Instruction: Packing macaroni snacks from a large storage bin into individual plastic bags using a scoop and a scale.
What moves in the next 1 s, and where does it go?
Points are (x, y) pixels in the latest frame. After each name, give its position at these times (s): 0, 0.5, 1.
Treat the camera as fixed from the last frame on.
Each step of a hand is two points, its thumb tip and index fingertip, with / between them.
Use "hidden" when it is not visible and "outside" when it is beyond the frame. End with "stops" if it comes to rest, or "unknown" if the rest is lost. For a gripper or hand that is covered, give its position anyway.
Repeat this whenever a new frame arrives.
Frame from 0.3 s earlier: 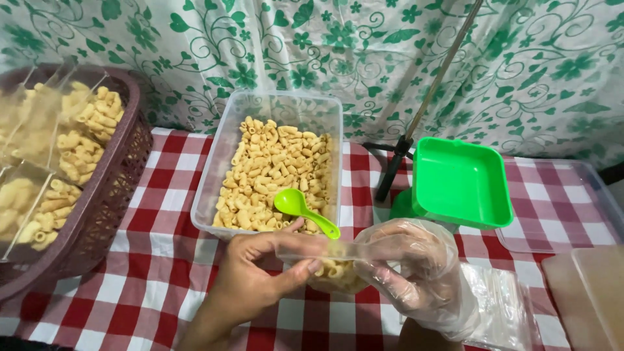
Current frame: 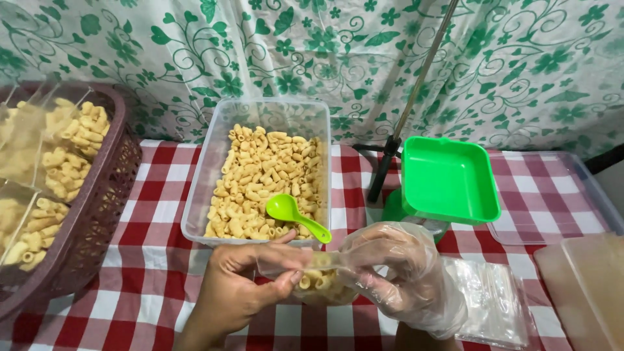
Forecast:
small clear plastic bag of macaroni snacks: (324, 275) (324, 271) (310, 286)
left hand: (301, 277)/(302, 266) (298, 284)/(301, 269) (278, 289)/(283, 293)

